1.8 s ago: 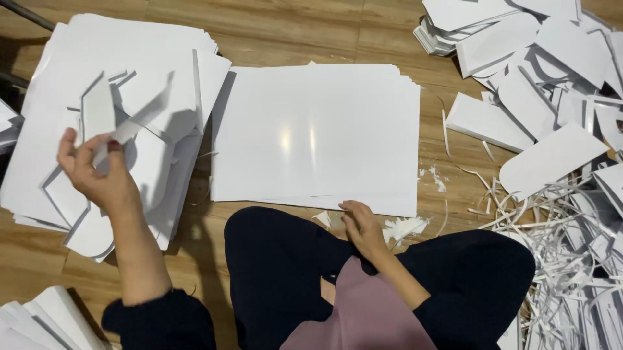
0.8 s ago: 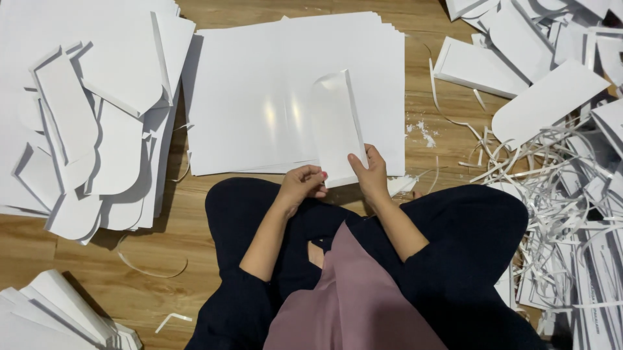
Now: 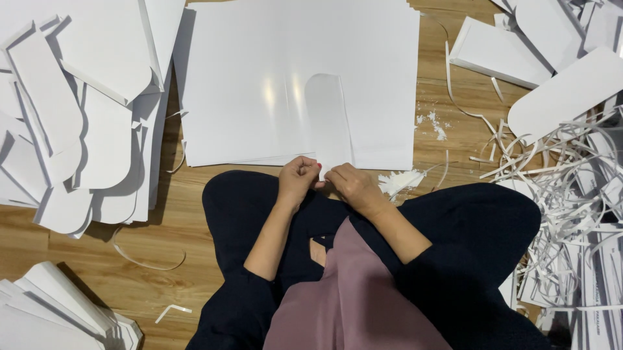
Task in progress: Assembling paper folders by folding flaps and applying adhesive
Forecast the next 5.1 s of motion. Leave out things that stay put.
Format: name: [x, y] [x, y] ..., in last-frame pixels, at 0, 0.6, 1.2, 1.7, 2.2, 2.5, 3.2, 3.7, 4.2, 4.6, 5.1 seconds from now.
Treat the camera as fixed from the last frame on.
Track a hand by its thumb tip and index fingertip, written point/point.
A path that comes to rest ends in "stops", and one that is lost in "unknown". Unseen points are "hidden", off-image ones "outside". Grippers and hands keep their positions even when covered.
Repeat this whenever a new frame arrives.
white paper pocket flap with rounded corner: [328, 122] [324, 122] [321, 122] [319, 123] [318, 114] [322, 118] [336, 119] [363, 106] [352, 121] [353, 126] [353, 127]
left hand: [319, 166]/[318, 165] [318, 165]/[317, 165] [318, 165]/[316, 164] [318, 166]/[317, 165] [311, 161]/[310, 162] [312, 167]/[311, 166] [329, 161]/[329, 161] [305, 131]/[304, 133] [306, 144]/[300, 144] [307, 148]/[302, 149] [308, 149]/[303, 151]
right hand: [327, 177]/[329, 176] [326, 178]/[328, 177] [325, 177]/[327, 176] [332, 175]/[333, 175] [501, 148]/[512, 138] [388, 142]/[388, 144] [374, 168]/[376, 163] [418, 119]/[422, 118] [402, 129]/[404, 125] [400, 132]/[402, 131] [399, 133]/[402, 133]

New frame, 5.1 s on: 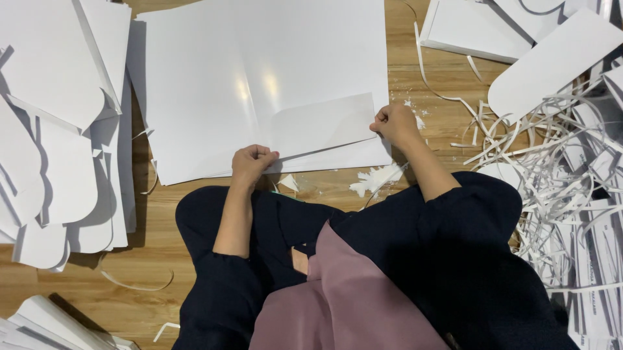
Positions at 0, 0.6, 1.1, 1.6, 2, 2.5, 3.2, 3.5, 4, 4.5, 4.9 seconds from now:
left hand: [277, 155]/[272, 157] [278, 157]/[273, 158] [278, 157]/[273, 158] [288, 145]/[281, 117] [346, 133]/[345, 106] [298, 146]/[278, 119] [309, 145]/[285, 118] [298, 143]/[278, 116] [299, 146]/[278, 120] [299, 149]/[278, 121] [328, 204]/[325, 197]
right hand: [373, 126]/[376, 125] [375, 128]/[378, 127] [374, 127]/[378, 127] [371, 130]/[380, 125] [330, 135]/[340, 98] [351, 126]/[370, 97] [377, 134]/[385, 127] [436, 166]/[440, 155] [391, 187]/[390, 187] [425, 177]/[421, 169] [507, 185]/[498, 178]

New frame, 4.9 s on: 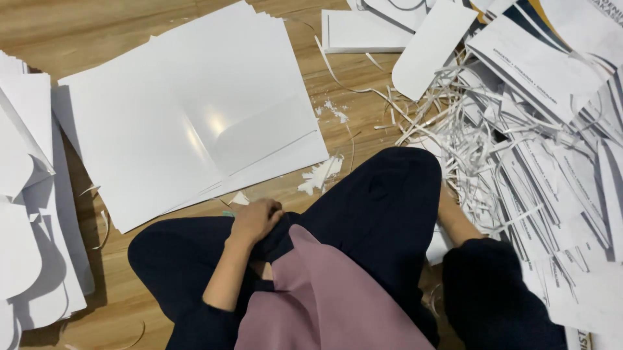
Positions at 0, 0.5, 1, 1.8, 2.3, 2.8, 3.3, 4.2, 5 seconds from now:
glossy white folder with printed cover: [185, 115] [185, 115] [185, 115] [185, 115] [185, 115] [185, 115] [185, 115] [186, 95] [189, 118]
small green block tool: [228, 213] [251, 215] [265, 186] [289, 137] [240, 174] [292, 95] [239, 178] [362, 142] [362, 142]
left hand: [282, 211]/[279, 206] [236, 211]/[229, 208] [281, 188]/[270, 184] [221, 172]/[211, 141] [223, 171]/[212, 139] [222, 171]/[211, 140] [221, 169]/[212, 140] [114, 124]/[165, 128] [159, 156]/[144, 158]
right hand: [425, 152]/[417, 147] [446, 149]/[443, 139] [286, 187]/[278, 168] [291, 144]/[294, 137] [247, 177]/[250, 169] [297, 105]/[302, 97] [254, 176]/[252, 168] [179, 206]/[177, 183] [195, 112]/[202, 75]

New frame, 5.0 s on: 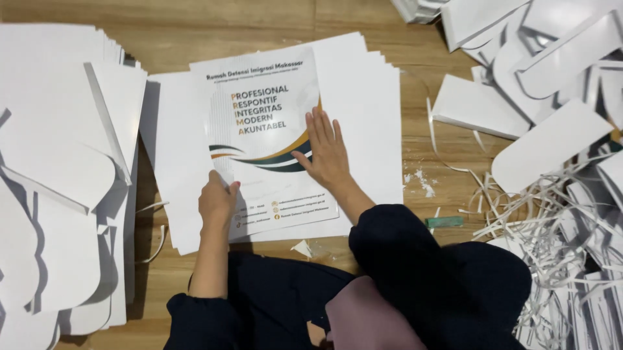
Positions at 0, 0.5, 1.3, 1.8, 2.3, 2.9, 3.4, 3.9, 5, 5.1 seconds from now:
glossy white folder with printed cover: [271, 143] [334, 160] hidden hidden hidden hidden hidden hidden hidden hidden
white paper pocket flap with rounded corner: [479, 107] [479, 107] [480, 106] [373, 144] [302, 177] [298, 179] [293, 181] [291, 168] [321, 188] [330, 192]
left hand: [237, 183]/[218, 178] [290, 194]/[268, 183] [309, 201]/[284, 171] [293, 179]/[303, 170] [301, 221]/[301, 221] [303, 222]/[304, 223] [299, 223]/[299, 225] [285, 211]/[288, 214] [303, 210]/[298, 205] [286, 209]/[263, 200]
right hand: [290, 151]/[310, 114] [396, 191]/[407, 183] [467, 136]/[469, 121] [382, 177]/[377, 180] [309, 240]/[309, 235] [308, 232]/[310, 229] [332, 217]/[333, 221] [564, 268]/[562, 204] [377, 201]/[377, 201] [392, 199]/[394, 199]

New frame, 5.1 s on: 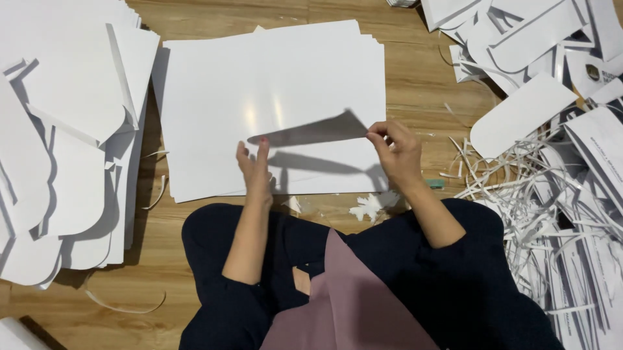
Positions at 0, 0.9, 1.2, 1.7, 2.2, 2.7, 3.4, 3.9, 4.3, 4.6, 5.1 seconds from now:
white paper pocket flap with rounded corner: [311, 130] [338, 148] [338, 148] [336, 147] [338, 149] [339, 147] [321, 151] [326, 147] stops
small green block tool: [433, 183] [433, 183] [433, 183] [433, 183] [433, 183] [433, 183] [433, 183] [433, 183] [407, 167] [392, 157] [337, 169]
left hand: [270, 139]/[252, 144] [294, 172]/[288, 172] [294, 172]/[289, 172] [295, 173]/[289, 171] [296, 173]/[290, 170] [297, 174]/[290, 169] [307, 164]/[295, 129] [322, 163]/[306, 135] [306, 167]/[291, 140] [318, 166]/[325, 142] [312, 146]/[322, 145]
right hand: [366, 134]/[368, 134] [384, 157]/[385, 153] [384, 156]/[385, 153] [387, 155]/[386, 154] [388, 156]/[388, 156] [389, 156]/[388, 155] [364, 165]/[373, 159] [332, 162]/[345, 134] [400, 191]/[399, 157] [392, 164]/[392, 150] [333, 176]/[338, 171]

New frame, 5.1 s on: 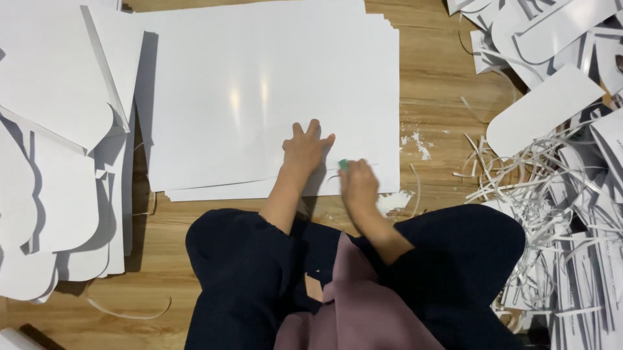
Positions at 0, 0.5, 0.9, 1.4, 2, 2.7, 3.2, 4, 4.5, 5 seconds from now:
glossy white folder with printed cover: [259, 92] [259, 92] [261, 94] [275, 91] [279, 85] [273, 114] [277, 114] [295, 113] [594, 64] hidden
small green block tool: [346, 166] hidden hidden hidden hidden [282, 205] hidden hidden hidden hidden
left hand: [320, 144]/[330, 141] [270, 157]/[262, 132] [293, 166]/[275, 145] [309, 172]/[291, 145] [233, 133]/[238, 128] [270, 156]/[240, 114] [309, 163]/[297, 113] [335, 169]/[318, 149] [264, 167]/[248, 141] [98, 139]/[67, 120]
right hand: [341, 173]/[346, 167] [355, 158]/[367, 153] [372, 153]/[385, 152] [382, 158]/[395, 152] [261, 204]/[258, 186] [288, 107]/[308, 69] [285, 69]/[305, 31] [333, 174]/[352, 168] [594, 147]/[609, 143] unknown

